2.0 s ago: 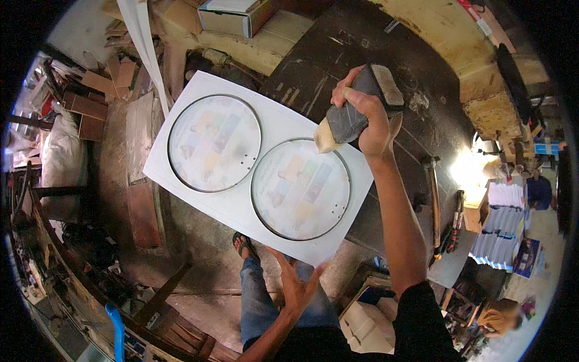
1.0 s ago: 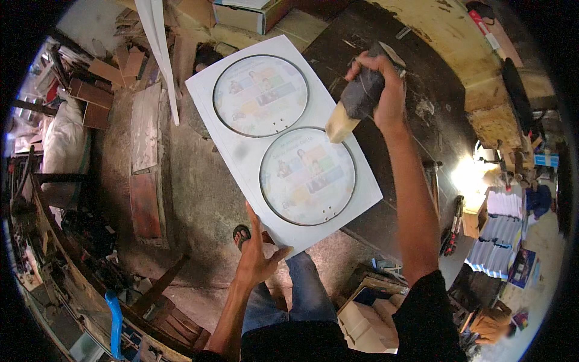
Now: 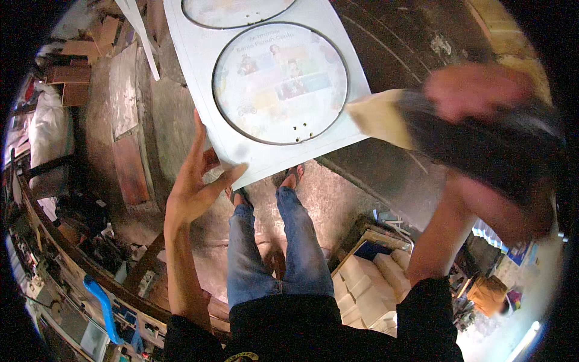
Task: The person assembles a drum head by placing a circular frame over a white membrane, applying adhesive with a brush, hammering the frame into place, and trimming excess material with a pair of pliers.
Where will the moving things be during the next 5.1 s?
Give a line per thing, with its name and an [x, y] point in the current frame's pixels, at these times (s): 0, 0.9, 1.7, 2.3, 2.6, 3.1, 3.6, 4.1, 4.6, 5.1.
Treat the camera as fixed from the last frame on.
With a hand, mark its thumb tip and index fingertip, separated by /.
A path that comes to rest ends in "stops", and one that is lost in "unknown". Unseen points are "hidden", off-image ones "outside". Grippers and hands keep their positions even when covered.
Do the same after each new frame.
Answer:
white board with two metal rings: [260, 34] [268, 38] [246, 44] [232, 44] [257, 50] [306, 48] stops
black-wrapped mallet block with tan tip: [457, 136] [406, 72] [445, 93] [455, 96] stops
black and yellow cutting pliers: [456, 205] [456, 205] [456, 205] [456, 205] [456, 205] [450, 211] [474, 218] [438, 100] [428, 79] [431, 81]
left hand: [245, 170]/[202, 113] [247, 162]/[204, 115] [232, 166]/[195, 125] [260, 162]/[235, 121] [284, 177]/[262, 141] [353, 165]/[349, 112] [375, 158]/[368, 105] [303, 167]/[251, 76] [307, 172]/[258, 76] unknown
right hand: [461, 134]/[443, 79] [397, 61]/[378, 41] [441, 26]/[422, 37] [466, 212]/[466, 217] [448, 209]/[457, 212] [453, 204]/[455, 204] [485, 228]/[488, 213] [470, 133]/[457, 90] [447, 118]/[452, 101] [447, 118]/[454, 110]

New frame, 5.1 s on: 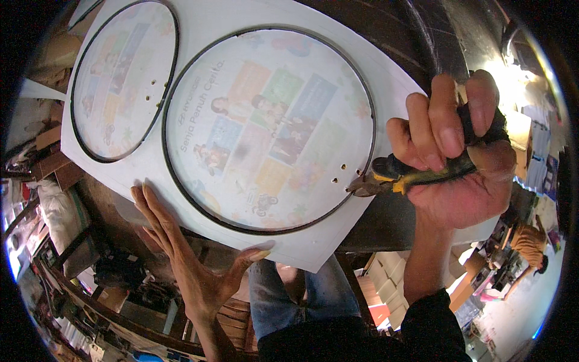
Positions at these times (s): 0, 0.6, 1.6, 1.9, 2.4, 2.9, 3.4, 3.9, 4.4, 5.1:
black and yellow cutting pliers: [416, 167] [453, 191] [431, 153] [427, 165] [446, 181] [468, 203] [436, 157] [476, 191] [477, 212] [449, 194]
right hand: [467, 156]/[482, 131] [467, 181]/[485, 150] [495, 152]/[481, 94] [492, 164]/[480, 110] [480, 172]/[466, 124] [489, 173]/[478, 144] [551, 128]/outside [479, 177]/[489, 71] [465, 166]/[488, 143] [523, 215]/[516, 144]

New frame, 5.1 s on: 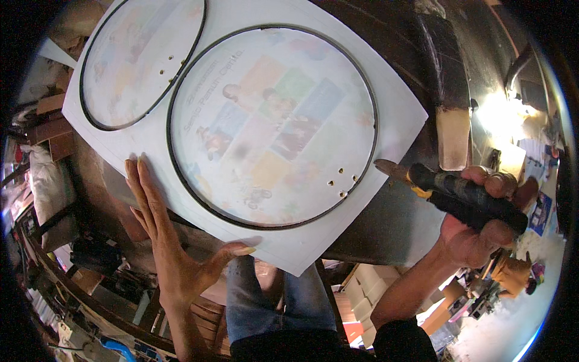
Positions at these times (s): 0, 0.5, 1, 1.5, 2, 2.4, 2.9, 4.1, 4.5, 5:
black and yellow cutting pliers: [448, 193] [432, 215] [423, 212] [423, 208] [418, 198] [417, 209] [412, 205] [368, 266] [403, 281] [455, 233]
left hand: [253, 250]/[146, 164] [248, 235]/[144, 161] [229, 226]/[149, 160] [255, 254]/[141, 164] unknown
right hand: [511, 231]/[509, 165] [489, 272]/[533, 222] [496, 260]/[533, 217] [500, 250]/[537, 194] [498, 237]/[533, 166] [495, 259]/[538, 175] [478, 239]/[519, 134] [354, 265]/[355, 215] [392, 280]/[401, 248] [459, 245]/[474, 218]

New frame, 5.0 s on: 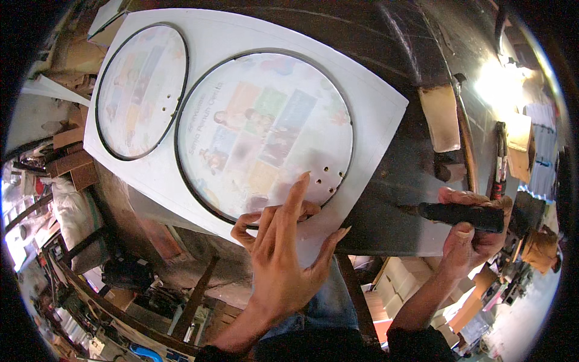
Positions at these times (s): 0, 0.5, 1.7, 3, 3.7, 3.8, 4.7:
black and yellow cutting pliers: [457, 215] [435, 196] [380, 153] [419, 158] [396, 187] [395, 187] [390, 185]
left hand: [340, 237]/[301, 181] [135, 198]/[97, 191] [101, 152]/[99, 147] [102, 156]/[97, 149] [109, 158]/[100, 145] [109, 157]/[101, 144] [104, 154]/[99, 147]
right hand: [461, 228]/[478, 198] [494, 210]/[500, 135] [435, 119]/[447, 109] [502, 159]/[464, 54] [451, 255]/[480, 120] [451, 244]/[465, 117] [424, 206]/[458, 172]

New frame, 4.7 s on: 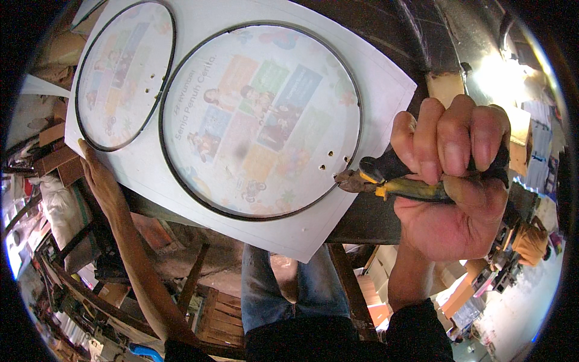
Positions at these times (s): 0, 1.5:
black and yellow cutting pliers: [412, 177] [399, 136]
right hand: [449, 202]/[481, 167] [442, 103]/[453, 77]

